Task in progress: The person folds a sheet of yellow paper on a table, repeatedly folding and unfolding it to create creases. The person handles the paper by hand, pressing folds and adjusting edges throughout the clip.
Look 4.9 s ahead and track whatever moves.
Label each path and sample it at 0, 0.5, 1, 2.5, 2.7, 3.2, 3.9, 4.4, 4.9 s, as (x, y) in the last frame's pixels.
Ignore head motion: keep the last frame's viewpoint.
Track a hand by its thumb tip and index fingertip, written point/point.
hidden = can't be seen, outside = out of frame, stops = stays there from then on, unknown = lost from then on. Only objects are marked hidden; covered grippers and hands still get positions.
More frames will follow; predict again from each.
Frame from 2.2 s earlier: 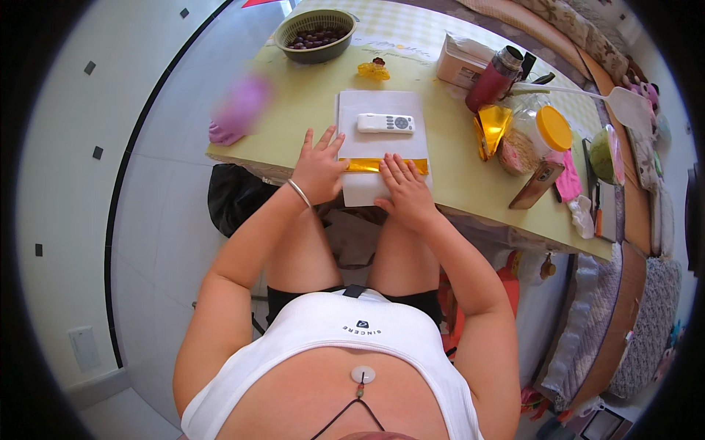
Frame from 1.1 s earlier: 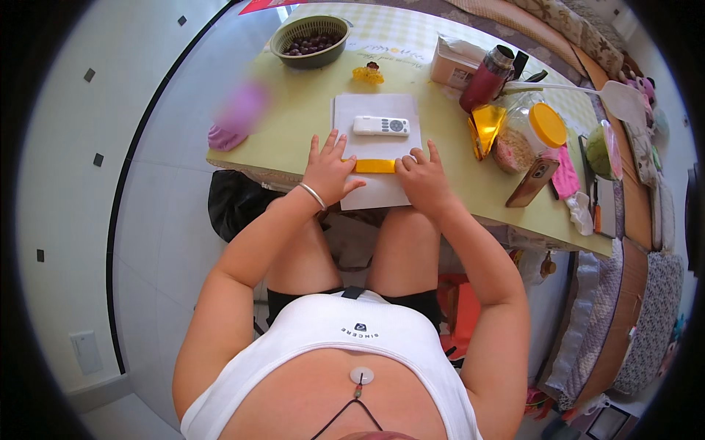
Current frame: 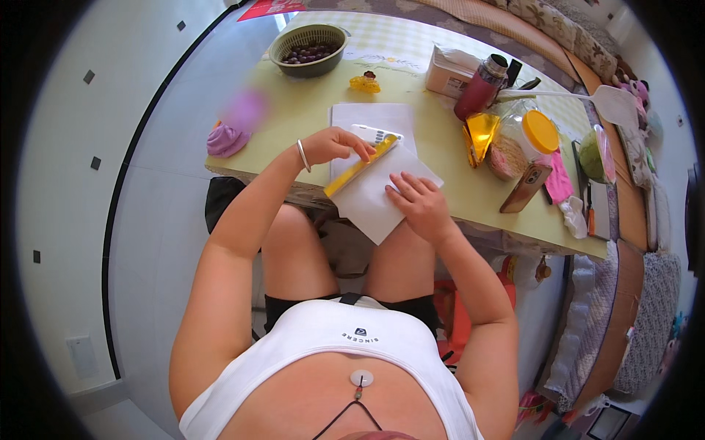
gold foil paper sheet with white back: (382, 189) (380, 187) (378, 184) (386, 178) (386, 179) (383, 176) (373, 176) (360, 160) (361, 160)
left hand: (355, 159)/(366, 160) (357, 218)/(364, 189) (347, 203)/(346, 198) (380, 220)/(384, 179) (380, 220)/(388, 180) (376, 223)/(386, 180) (337, 203)/(345, 168) (372, 187)/(367, 183) (372, 176)/(362, 180)
right hand: (402, 202)/(391, 189) (390, 213)/(388, 193) (392, 212)/(393, 206) (419, 177)/(426, 181) (419, 177)/(427, 175) (375, 216)/(391, 175) (404, 199)/(400, 182) (390, 186)/(394, 183) (385, 185)/(392, 162)

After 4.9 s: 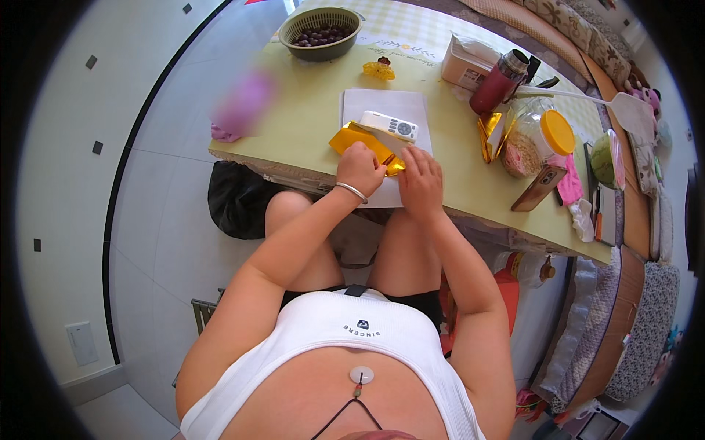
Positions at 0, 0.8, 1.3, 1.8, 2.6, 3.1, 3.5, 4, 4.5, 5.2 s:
gold foil paper sheet with white back: (371, 147) (376, 154) (376, 168) (382, 166) (381, 165) (380, 165) (380, 165) (378, 162) (377, 162) (382, 165)
left hand: (382, 165)/(372, 168) (342, 167)/(346, 155) (343, 181)/(355, 175) (354, 168)/(360, 165) (370, 160)/(376, 144) (370, 159)/(377, 142) (371, 159)/(376, 142) (354, 179)/(359, 162) (353, 210)/(372, 178) (372, 180)/(367, 165)
right hand: (396, 175)/(404, 151) (376, 206)/(373, 172) (402, 195)/(392, 182) (379, 183)/(389, 179) (379, 172)/(383, 168) (378, 174)/(378, 159) (377, 173)/(378, 159) (376, 175)/(378, 159) (378, 176)/(379, 160) (399, 175)/(400, 165)

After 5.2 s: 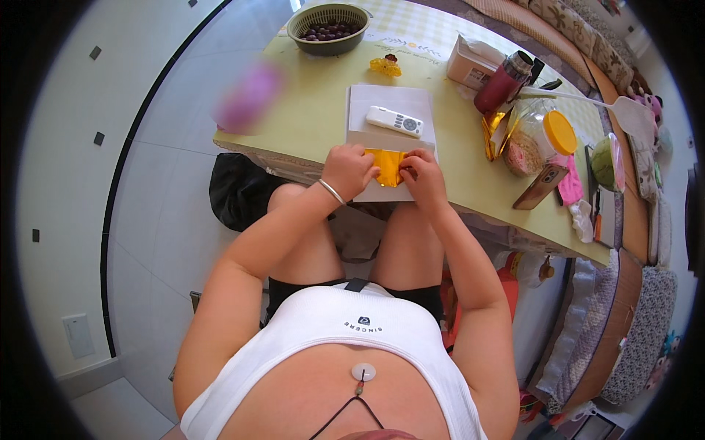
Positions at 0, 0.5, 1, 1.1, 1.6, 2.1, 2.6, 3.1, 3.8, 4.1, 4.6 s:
gold foil paper sheet with white back: (386, 161) (387, 165) (386, 162) (386, 163) (390, 167) (382, 167) (384, 170) (384, 143) (377, 152) stops
left hand: (376, 175)/(371, 160) (379, 181)/(380, 154) (373, 153)/(378, 131) (371, 153)/(376, 131) (375, 162)/(381, 155) (355, 181)/(353, 152) (351, 171)/(350, 158) (342, 145)/(343, 144) (338, 155)/(337, 147) (339, 159)/(340, 143) (336, 150)/(341, 151)
right hand: (403, 170)/(404, 161) (396, 192)/(405, 159) (409, 156)/(408, 136) (410, 156)/(405, 133) (404, 164)/(397, 148) (406, 180)/(408, 153) (419, 173)/(420, 162) (423, 159)/(423, 156) (414, 168)/(412, 164) stops

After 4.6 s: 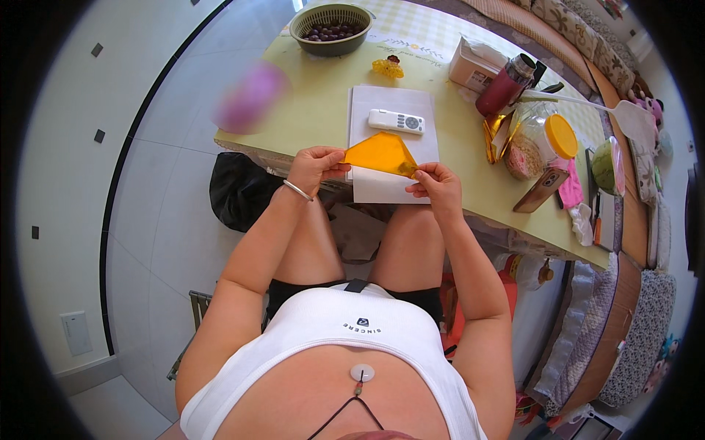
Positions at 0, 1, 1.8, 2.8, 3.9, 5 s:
gold foil paper sheet with white back: (381, 154) (388, 155) (415, 156) (432, 121) (403, 148) (383, 148)
folded gold foil paper ingot: (500, 132) (500, 132) (500, 132) (500, 132) (500, 126) (406, 155)
left hand: (338, 151)/(343, 152) (350, 160)/(350, 158) (376, 156)/(376, 154) (397, 133)/(396, 132) (381, 152)/(382, 136) (364, 164)/(371, 159)
right hand: (418, 170)/(417, 169) (424, 171)/(421, 171) (451, 170)/(444, 172) (466, 158)/(475, 138) (505, 157)/(514, 145) (427, 175)/(424, 167)

